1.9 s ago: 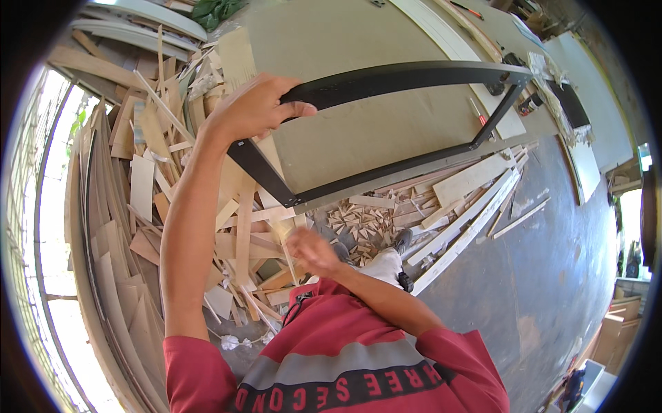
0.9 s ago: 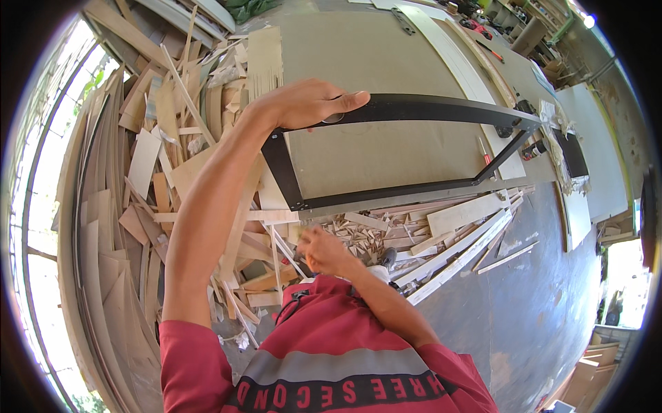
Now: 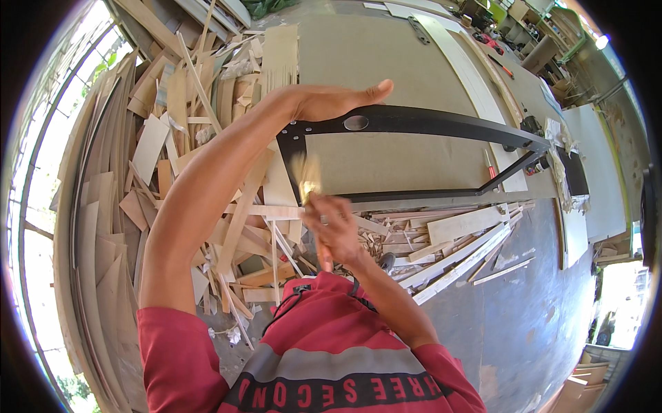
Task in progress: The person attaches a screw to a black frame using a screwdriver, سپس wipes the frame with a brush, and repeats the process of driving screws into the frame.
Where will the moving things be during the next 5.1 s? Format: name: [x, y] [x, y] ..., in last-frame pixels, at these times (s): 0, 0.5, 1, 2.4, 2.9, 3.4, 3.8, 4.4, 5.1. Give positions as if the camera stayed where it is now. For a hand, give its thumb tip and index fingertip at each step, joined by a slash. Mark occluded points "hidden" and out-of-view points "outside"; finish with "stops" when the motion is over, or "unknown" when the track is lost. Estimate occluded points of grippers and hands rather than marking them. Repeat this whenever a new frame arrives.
black rectangular frame: [419, 121] [415, 117] [423, 120] [441, 124] [454, 125] [455, 124] [429, 123] [427, 123] [434, 135]
paintbrush with orange handle: [314, 210] [309, 223] [347, 199] [505, 204] [530, 206] [530, 177] [493, 202] [480, 221] [528, 154]
left hand: [389, 92]/[373, 101] [385, 88]/[365, 96] [380, 85]/[367, 101] [371, 94]/[363, 101] [347, 156]/[350, 101] [315, 135]/[339, 104] [295, 139]/[317, 108] [290, 141]/[309, 112] [308, 151]/[323, 118]
right hand: [316, 226]/[314, 220] [304, 239]/[298, 228] [346, 204]/[343, 197] [486, 197]/[490, 190] [530, 202]/[531, 199] [529, 194]/[532, 186] [509, 210]/[501, 190] [486, 215]/[484, 215] [512, 163]/[520, 149]

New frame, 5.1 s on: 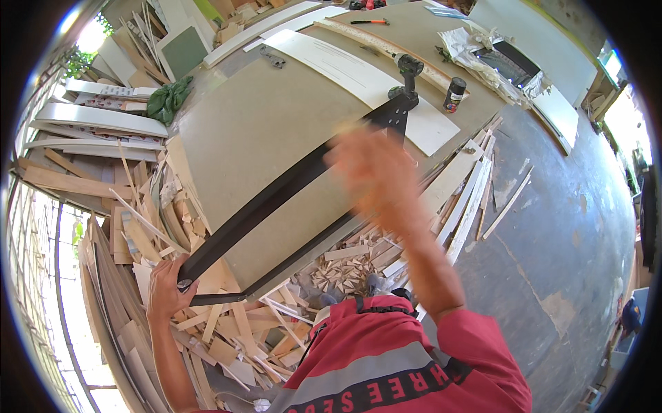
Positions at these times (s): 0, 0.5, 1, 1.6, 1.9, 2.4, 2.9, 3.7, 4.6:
black rectangular frame: [290, 183] [268, 212] [257, 219] [233, 241] [222, 244] [217, 247] [219, 246] [268, 209] [300, 185]
paintbrush with orange handle: [357, 145] [422, 108] [177, 303] [230, 261] [208, 323] [260, 282] [282, 273] [396, 187] [402, 206]
left hand: [194, 283]/[185, 258] [191, 298]/[175, 279] [199, 287]/[169, 266] [189, 304]/[190, 275] [153, 297]/[175, 268] [167, 279]/[177, 269] [169, 280]/[177, 270] [164, 287]/[172, 278] [281, 221]/[267, 181]
right hand: [341, 174]/[337, 152] [424, 109]/[422, 109] [188, 307]/[175, 300] [216, 266]/[222, 253] [213, 331]/[213, 324] [261, 281]/[259, 275] [284, 276]/[278, 272] [394, 192]/[392, 189] [404, 208]/[404, 208]

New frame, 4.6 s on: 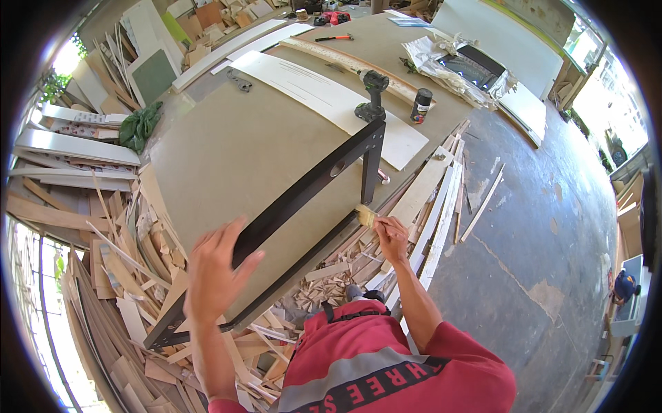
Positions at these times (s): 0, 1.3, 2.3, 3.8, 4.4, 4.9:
black rectangular frame: [274, 217] [205, 124] [255, 120] [266, 178] [249, 186] [236, 198]
paintbrush with orange handle: [376, 223] [447, 343] [289, 165] [258, 247] [388, 199] [309, 249]
left hand: [258, 254]/[241, 215] [84, 249]/[67, 244] [190, 212]/[182, 200] [194, 249]/[194, 204] [191, 254]/[190, 213] [193, 254]/[194, 215]
right hand: [379, 225]/[378, 225] [586, 339]/[534, 406] [272, 112]/[260, 123] [221, 207]/[239, 216] [392, 201]/[387, 200] [316, 242]/[311, 248]

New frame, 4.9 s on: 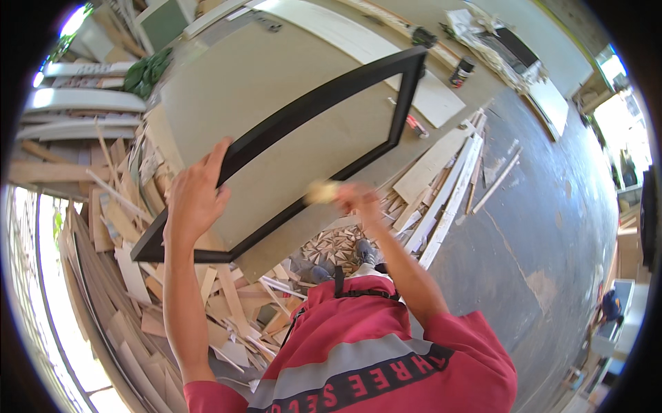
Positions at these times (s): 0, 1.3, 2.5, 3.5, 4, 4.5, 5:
black rectangular frame: [279, 124] [252, 146] [264, 137] [267, 131] [268, 135] [275, 137] [300, 125]
paintbrush with orange handle: [339, 194] [246, 264] [222, 264] [252, 278] [374, 173] [354, 184] [345, 213]
left hand: [218, 187]/[225, 140] [255, 174]/[251, 125] [254, 146]/[260, 140] [259, 138]/[264, 139] [265, 136]/[266, 130] [250, 161]/[249, 145] [237, 176]/[232, 153]
right hand: [348, 187]/[341, 193] [252, 258]/[251, 261] [226, 262]/[222, 261] [264, 293]/[256, 291] [364, 189]/[364, 193] [361, 197]/[357, 197] [359, 218]/[353, 217]

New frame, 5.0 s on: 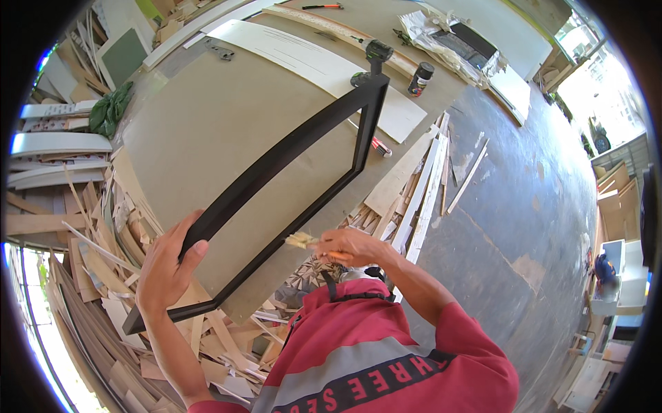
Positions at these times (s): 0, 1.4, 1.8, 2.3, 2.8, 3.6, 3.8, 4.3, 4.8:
black rectangular frame: [259, 176] [260, 173] [258, 183] [262, 183] [257, 180] [237, 183] [233, 187] [221, 201] [211, 226]
paintbrush with orange handle: [319, 247] [411, 121] [383, 192] [382, 192] [390, 157] [295, 190] [223, 318] [207, 346] [215, 295]
left hand: [205, 242]/[196, 213] [215, 250]/[196, 213] [218, 252]/[199, 213] [226, 256]/[206, 212] [214, 253]/[200, 215] [167, 248]/[192, 201] [139, 219]/[203, 206] [146, 205]/[214, 196] [193, 208]/[238, 204]
right hand: [333, 249]/[327, 250] [417, 140]/[415, 132] [380, 188]/[379, 192] [374, 185]/[373, 186] [395, 167]/[385, 165] [292, 233]/[292, 225] [244, 328]/[228, 322] [223, 363]/[207, 353] [218, 336]/[215, 326]

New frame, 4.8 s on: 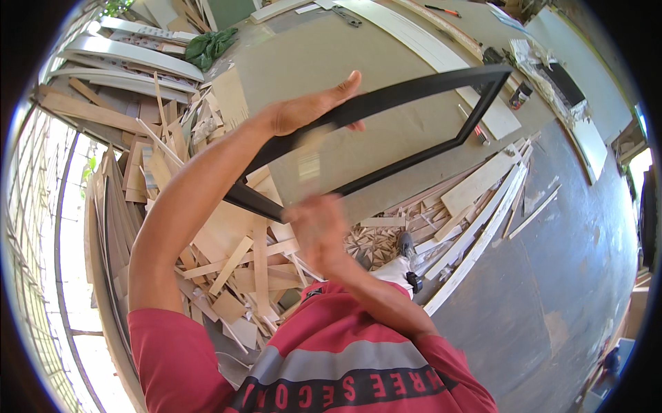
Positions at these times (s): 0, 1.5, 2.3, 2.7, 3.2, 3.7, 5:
black rectangular frame: [352, 110] [349, 109] [376, 91] [378, 71] [368, 47] [303, 92] [361, 35]
paintbrush with orange handle: [312, 186] [267, 223] [405, 200] [484, 185] [508, 158] [491, 135] [386, 41]
left hand: [359, 76]/[373, 110] [365, 96]/[359, 110] [333, 124]/[339, 85] [350, 98]/[327, 58] [289, 68]/[299, 31] outside [331, 35]/[337, 13]
right hand: [293, 231]/[295, 219] [279, 238]/[276, 236] [413, 197]/[408, 198] [494, 188]/[486, 187] [527, 153]/[513, 148] [498, 125]/[485, 129] [392, 6]/[385, 17]

